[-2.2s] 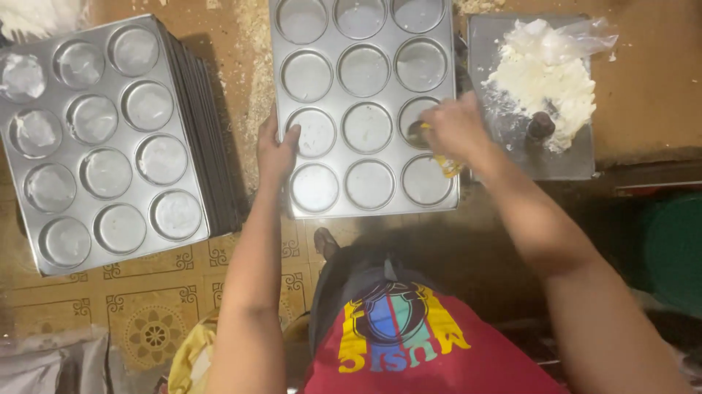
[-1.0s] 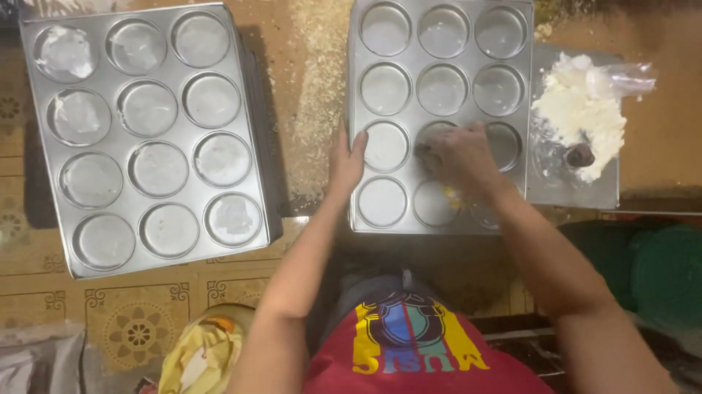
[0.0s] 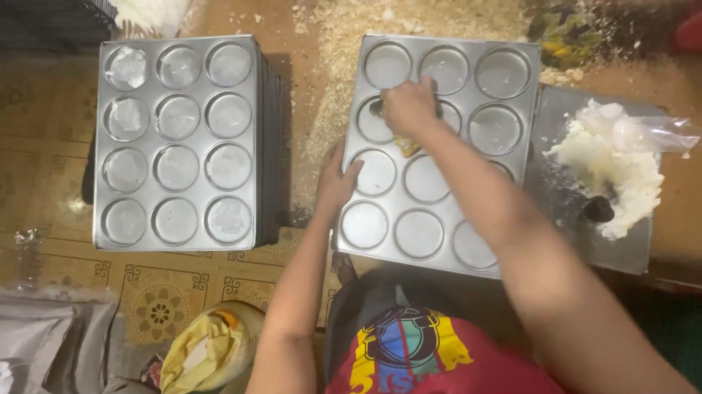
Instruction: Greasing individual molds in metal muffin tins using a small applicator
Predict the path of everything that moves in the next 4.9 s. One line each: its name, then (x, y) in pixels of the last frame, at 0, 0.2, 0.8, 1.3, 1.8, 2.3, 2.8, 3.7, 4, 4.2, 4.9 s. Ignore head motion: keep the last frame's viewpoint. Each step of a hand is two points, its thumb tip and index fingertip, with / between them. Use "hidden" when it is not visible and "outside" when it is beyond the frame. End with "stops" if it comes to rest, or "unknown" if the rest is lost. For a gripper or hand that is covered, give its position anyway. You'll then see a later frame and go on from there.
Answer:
yellow and blue rag: (397, 129) (422, 154) (497, 147) (505, 103) (449, 109) (377, 70) (394, 108) (483, 140) (500, 124) (507, 119) (504, 116)
right hand: (388, 108)/(388, 106) (397, 136)/(391, 132) (495, 127)/(497, 117) (480, 83)/(482, 76) (428, 85)/(435, 88) (367, 47)/(366, 36) (389, 92)/(391, 84) (479, 120)/(482, 105) (490, 103)/(492, 95) (487, 97)/(486, 91) (501, 85)/(506, 81)

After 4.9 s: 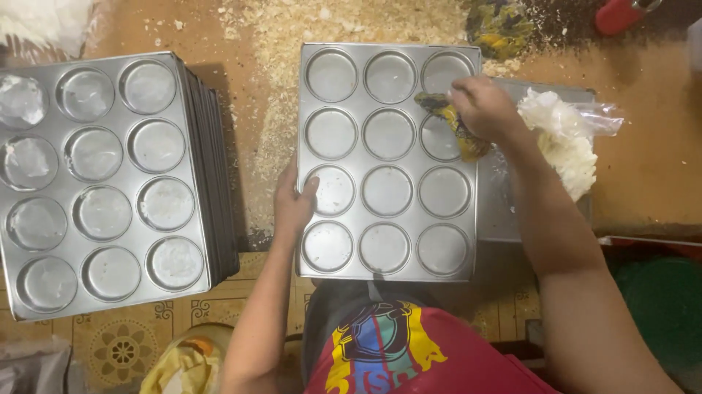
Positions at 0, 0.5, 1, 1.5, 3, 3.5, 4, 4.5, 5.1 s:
yellow and blue rag: (455, 124) (458, 167) (442, 155) (441, 152) (451, 121) (436, 105) (452, 73) (495, 56) (441, 46)
right hand: (449, 94)/(453, 87) (446, 163)/(452, 142) (461, 173)/(460, 165) (449, 124)/(453, 121) (441, 107)/(437, 104) (427, 88)/(431, 85) (452, 43)/(469, 53) (485, 78)/(499, 44) (424, 76)/(415, 62)

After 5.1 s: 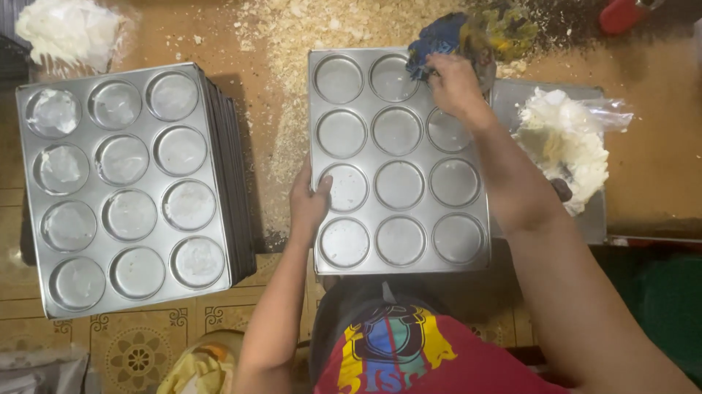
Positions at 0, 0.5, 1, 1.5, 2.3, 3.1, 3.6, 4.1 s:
yellow and blue rag: (450, 46) (526, 57) (466, 85) (445, 97) (399, 141) (439, 198) (403, 183) (339, 188)
right hand: (433, 76)/(425, 62) (533, 78)/(534, 72) (461, 114)/(451, 104) (437, 132)/(422, 127) (427, 164)/(421, 160) (458, 223)/(461, 220) (420, 203)/(421, 192) (338, 209)/(339, 211)

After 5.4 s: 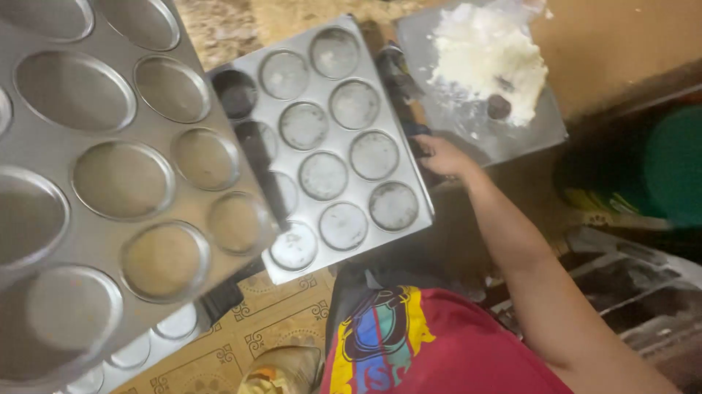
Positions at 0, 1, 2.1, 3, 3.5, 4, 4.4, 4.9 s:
twelve-cup metal muffin tin: (93, 175) (317, 155) (316, 155) (311, 156) (310, 157) (323, 156) (313, 153) (313, 154)
yellow and blue rag: (404, 104) (399, 87) (399, 87) (399, 87) (399, 87) (399, 87) (399, 87) hidden
small dark grease applicator: (499, 107) (492, 92) (359, 108) (275, 59) (251, 140) (335, 138) (511, 114) (360, 141)
left hand: outside/(5, 227) (291, 226)/(237, 208) (281, 244)/(250, 228) (277, 246)/(250, 227) (279, 245)/(252, 229) (287, 235)/(263, 231) (283, 242)/(261, 222) (262, 243)/(250, 233)
right hand: (420, 162)/(408, 138) (477, 93)/(484, 90) (350, 124)/(349, 108) (264, 71)/(268, 59) (239, 153)/(241, 143) (326, 151)/(321, 133) (508, 117)/(507, 108) (361, 149)/(359, 134)

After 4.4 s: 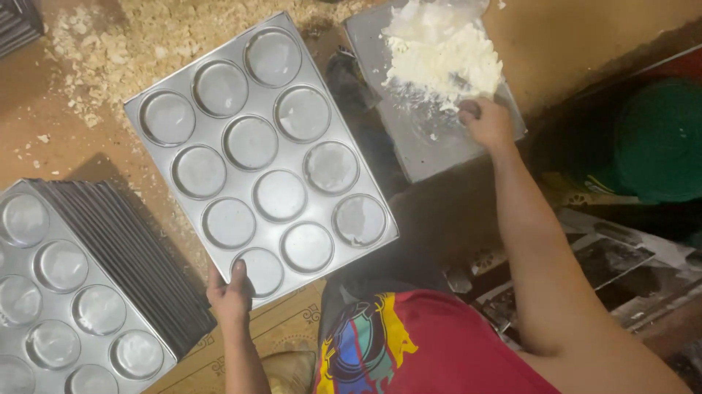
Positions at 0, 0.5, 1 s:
twelve-cup metal muffin tin: (264, 169) (260, 171) (248, 180)
small dark grease applicator: (468, 108) (295, 162) (219, 226)
left hand: (239, 263)/(216, 244) (216, 267)/(206, 256) (214, 278)/(212, 256)
right hand: (462, 114)/(462, 104) (303, 165)/(296, 151) (219, 237)/(209, 226)

